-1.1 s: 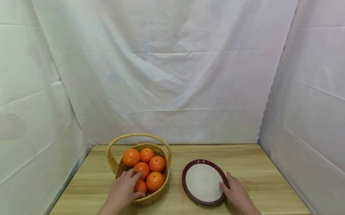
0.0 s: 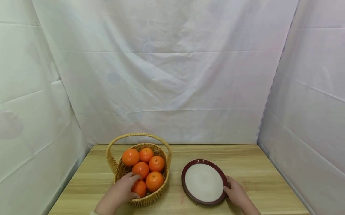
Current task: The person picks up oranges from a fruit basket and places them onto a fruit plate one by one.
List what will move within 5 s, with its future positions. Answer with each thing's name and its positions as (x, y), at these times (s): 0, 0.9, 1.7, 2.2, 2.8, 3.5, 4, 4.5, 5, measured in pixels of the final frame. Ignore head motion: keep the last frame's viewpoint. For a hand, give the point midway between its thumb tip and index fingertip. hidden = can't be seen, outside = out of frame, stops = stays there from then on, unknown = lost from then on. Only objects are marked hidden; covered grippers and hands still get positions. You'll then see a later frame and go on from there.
orange: (137, 188) (138, 187) (138, 184) (140, 182) (143, 178) (150, 178) (156, 178) (160, 177) (169, 178)
left hand: (140, 191) (140, 190) (140, 187) (141, 183) (145, 179) (152, 177) (158, 178) (164, 179) (173, 179)

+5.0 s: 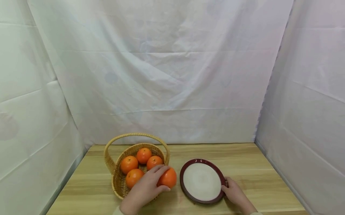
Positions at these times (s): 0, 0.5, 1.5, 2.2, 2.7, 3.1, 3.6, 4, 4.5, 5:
orange: (167, 178) (171, 178) (179, 183) (185, 185) (188, 185) (190, 184) stops
left hand: (171, 179) (174, 180) (183, 184) (189, 187) (192, 186) (194, 185) (195, 184) (196, 183) (195, 183) (189, 182)

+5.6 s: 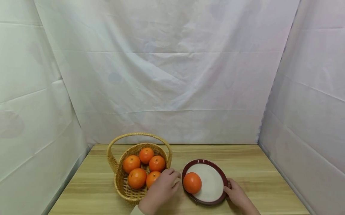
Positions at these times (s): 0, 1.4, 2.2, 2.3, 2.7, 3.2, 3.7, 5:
left hand: (181, 182) (158, 185) (157, 180) (156, 179) (151, 185) (149, 187) (150, 186) (157, 174)

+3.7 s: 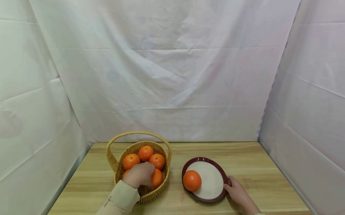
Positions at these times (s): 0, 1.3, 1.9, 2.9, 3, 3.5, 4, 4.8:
orange: (154, 178) (157, 173) (158, 173) (168, 176) (169, 176) (175, 180) (188, 189) (202, 195)
left hand: (150, 185) (157, 173) (158, 172) (169, 177) (170, 178) (177, 183) (190, 190) (204, 197)

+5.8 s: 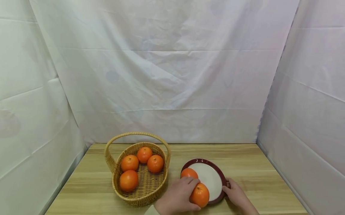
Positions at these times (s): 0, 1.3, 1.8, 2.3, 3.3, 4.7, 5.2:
orange: (189, 177) (189, 170) (190, 167) (192, 166) (194, 164) stops
orange: (199, 195) (193, 187) (192, 185) (191, 182) stops
left hand: (201, 197) (194, 188) (193, 185) (192, 182) (191, 179) (194, 184) (189, 182)

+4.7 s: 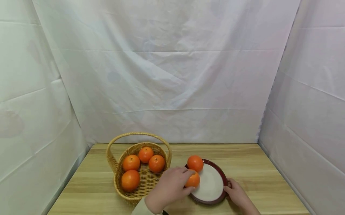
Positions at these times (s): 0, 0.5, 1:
left hand: (195, 183) (190, 182) (180, 176)

